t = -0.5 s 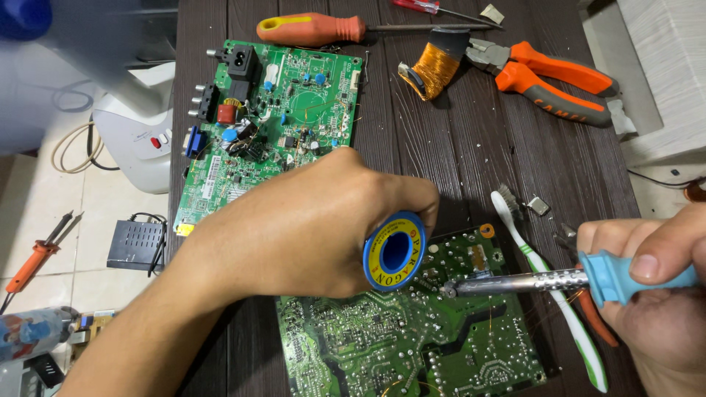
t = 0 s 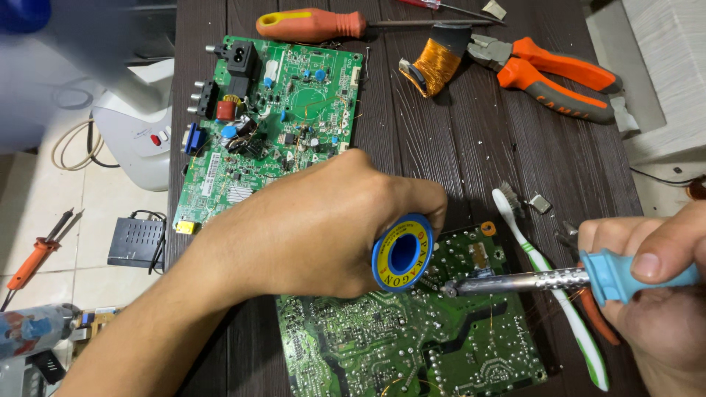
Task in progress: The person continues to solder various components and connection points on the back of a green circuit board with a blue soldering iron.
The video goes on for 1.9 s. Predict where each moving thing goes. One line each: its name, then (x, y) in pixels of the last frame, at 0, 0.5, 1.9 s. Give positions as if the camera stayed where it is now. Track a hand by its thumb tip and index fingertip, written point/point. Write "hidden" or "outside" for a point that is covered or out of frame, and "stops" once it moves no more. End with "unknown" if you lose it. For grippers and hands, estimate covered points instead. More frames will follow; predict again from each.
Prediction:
blue solder spool with yellow label: (403, 253) (408, 256) (420, 268)
left hand: (370, 258)/(414, 245) (375, 259)/(421, 245) (387, 269)/(433, 255)
right hand: (633, 281)/(653, 274) (640, 279)/(651, 272) (610, 298)/(654, 275)

